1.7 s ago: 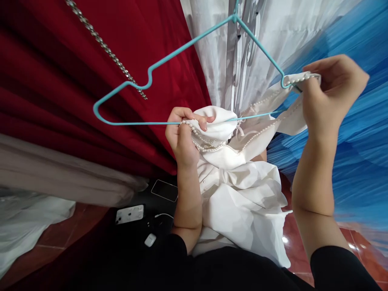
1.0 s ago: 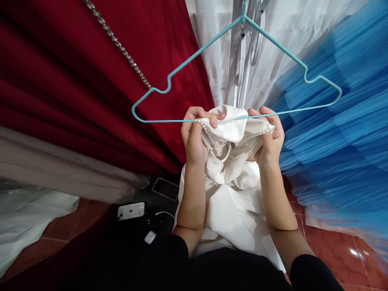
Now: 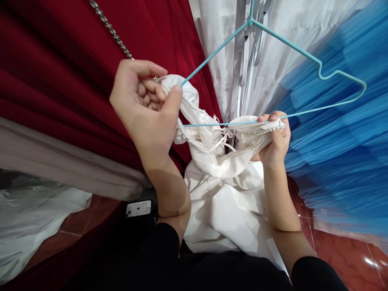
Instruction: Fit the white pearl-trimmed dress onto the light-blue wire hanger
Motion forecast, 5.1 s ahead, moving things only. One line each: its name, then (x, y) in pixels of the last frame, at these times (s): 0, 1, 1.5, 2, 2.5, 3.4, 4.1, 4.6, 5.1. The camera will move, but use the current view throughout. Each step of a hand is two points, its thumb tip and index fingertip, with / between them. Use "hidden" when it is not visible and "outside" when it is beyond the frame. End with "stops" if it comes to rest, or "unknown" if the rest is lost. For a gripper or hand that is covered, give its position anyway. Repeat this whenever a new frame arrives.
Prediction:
light-blue wire hanger: (252, 77) (243, 78) (229, 80) (234, 79) (240, 78) (241, 80) (228, 78) stops
white pearl-trimmed dress: (226, 179) (234, 178) (233, 178) (229, 177) (230, 176) (231, 175) (235, 183) (240, 181) (239, 181)
left hand: (174, 84)/(171, 73) (188, 107)/(199, 132) (177, 105)/(193, 132) (178, 104)/(196, 131) (215, 144)/(223, 137) (143, 92)/(148, 82) (204, 134)/(205, 112) (199, 118)/(204, 119) (192, 110)/(195, 114)
right hand: (276, 123)/(270, 120) (331, 118)/(339, 107) (318, 82)/(320, 64) (281, 125)/(273, 144) (283, 122)/(275, 136) (298, 115)/(277, 129) (285, 112)/(270, 125) (284, 114)/(289, 101) (326, 86)/(317, 77)

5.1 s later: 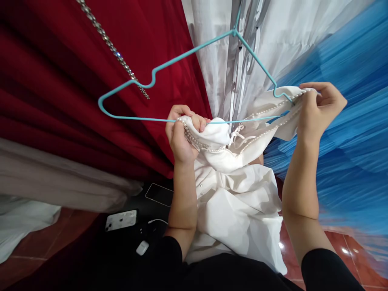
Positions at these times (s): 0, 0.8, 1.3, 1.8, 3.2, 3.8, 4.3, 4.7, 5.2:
light-blue wire hanger: (221, 82) (248, 82) (247, 83) (248, 83) (225, 84) (228, 85) (235, 81) (238, 85) (237, 84)
white pearl-trimmed dress: (233, 184) (229, 190) (220, 184) (224, 184) (232, 178) (228, 180) (223, 179) stops
left hand: (187, 113)/(189, 116) (206, 127)/(208, 124) (134, 104)/(129, 82) (209, 132)/(218, 137) (182, 114)/(188, 133) (187, 113)/(192, 131) (192, 107)/(197, 125) (214, 142)/(224, 141) (150, 88)/(150, 85)
right hand: (309, 95)/(303, 87) (241, 129)/(238, 120) (244, 129)/(240, 124) (245, 128)/(241, 127) (313, 102)/(317, 97) (287, 94)/(293, 91) (263, 108)/(245, 118) (272, 124)/(262, 135) (274, 125)/(272, 126)

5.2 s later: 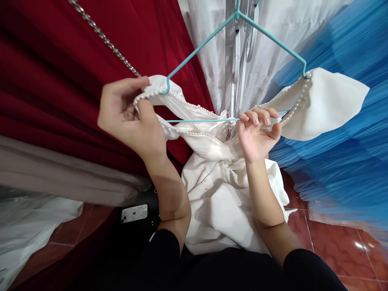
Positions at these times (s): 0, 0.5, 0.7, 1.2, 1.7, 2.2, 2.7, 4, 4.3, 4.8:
light-blue wire hanger: (236, 76) (209, 77) (212, 75) (222, 75) (223, 75) (247, 72) (250, 75) (248, 76) (247, 74) (233, 76)
white pearl-trimmed dress: (226, 176) (225, 180) (226, 183) (232, 181) (234, 180) (232, 182) (223, 182) (223, 180) (228, 179) (231, 177)
right hand: (278, 117)/(275, 119) (266, 112)/(262, 123) (268, 111)/(262, 121) (280, 116)/(278, 123) (356, 83)/(357, 75) (276, 115)/(265, 111) (280, 112)/(271, 116) (277, 116)/(265, 120) (275, 117)/(265, 121) (275, 114)/(269, 115)

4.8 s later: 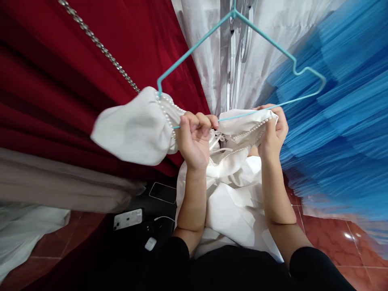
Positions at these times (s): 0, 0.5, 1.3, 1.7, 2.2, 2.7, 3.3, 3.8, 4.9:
light-blue wire hanger: (229, 74) (222, 75) (229, 75) (232, 76) (239, 76) (233, 74) (217, 73) (215, 74) (243, 73)
white pearl-trimmed dress: (229, 176) (234, 174) (226, 175) (228, 178) (223, 176) (223, 178) (231, 178) (232, 178) (219, 180)
left hand: (184, 110)/(194, 133) (171, 106)/(183, 133) (181, 105)/(191, 128) (209, 144)/(221, 148) (154, 93)/(151, 87) (165, 125)/(158, 120) (191, 119)/(191, 120) (182, 110)/(177, 115) (137, 112)/(134, 104)
right hand: (271, 113)/(265, 114) (334, 89)/(338, 91) (261, 101)/(247, 117) (279, 110)/(261, 126) (285, 112)/(270, 115) (280, 111)/(257, 122) (261, 119)/(267, 109) (342, 80)/(347, 71) (269, 118)/(265, 114)

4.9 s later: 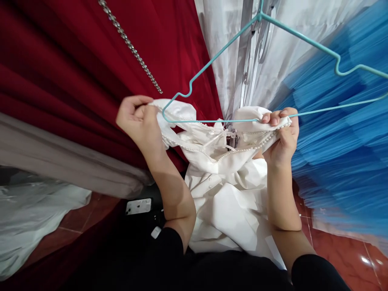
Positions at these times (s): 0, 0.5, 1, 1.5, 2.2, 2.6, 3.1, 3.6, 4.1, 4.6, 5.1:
light-blue wire hanger: (261, 74) (262, 75) (251, 73) (237, 75) (235, 75) (240, 73) (255, 76) (252, 77) (249, 76) (246, 78) (243, 76)
white pearl-trimmed dress: (227, 179) (231, 180) (237, 176) (240, 175) (239, 175) (234, 175) (232, 178) (230, 177) (231, 176) (235, 179) (233, 179)
left hand: (156, 109)/(155, 101) (205, 109)/(211, 113) (206, 112)/(212, 122) (195, 113)/(200, 125) (196, 114)/(202, 124) (198, 112)/(205, 123) (204, 125)/(224, 130) (198, 116)/(190, 87) (142, 118)/(136, 109) (205, 122)/(210, 124) (198, 119)/(201, 120)
right hand: (284, 121)/(279, 117) (280, 121)/(278, 118) (277, 118)/(278, 116) (359, 91)/(371, 93) (331, 82)/(342, 84) (250, 134)/(247, 129) (286, 116)/(271, 127) (290, 112)/(270, 128) (283, 109)/(265, 128) (278, 111)/(263, 130) (257, 125)/(253, 119)

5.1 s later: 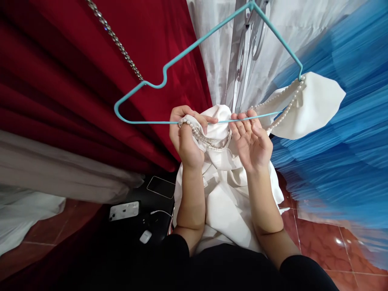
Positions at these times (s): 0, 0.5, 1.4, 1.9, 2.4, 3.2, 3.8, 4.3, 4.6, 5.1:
light-blue wire hanger: (236, 71) (232, 71) (253, 72) (255, 72) (259, 71) (236, 71) (233, 71) (233, 70) (242, 70) (246, 70)
white pearl-trimmed dress: (227, 178) (227, 178) (227, 182) (217, 180) (222, 177) (229, 176) (237, 173) (231, 176) (226, 174) (228, 174)
left hand: (190, 116)/(193, 117) (187, 113)/(190, 115) (196, 113)/(199, 115) (153, 120)/(150, 114) (208, 85)/(205, 79) (187, 110)/(195, 129) (190, 107)/(194, 126) (191, 106)/(197, 125) (197, 107)/(202, 124) (180, 141)/(174, 124)
right hand: (251, 123)/(247, 117) (281, 99)/(301, 78) (256, 127)/(256, 109) (259, 118)/(260, 112) (262, 122)/(261, 117) (312, 110)/(315, 107) (319, 80)/(333, 76) (239, 132)/(235, 129) (270, 106)/(253, 118) (282, 113)/(264, 126)

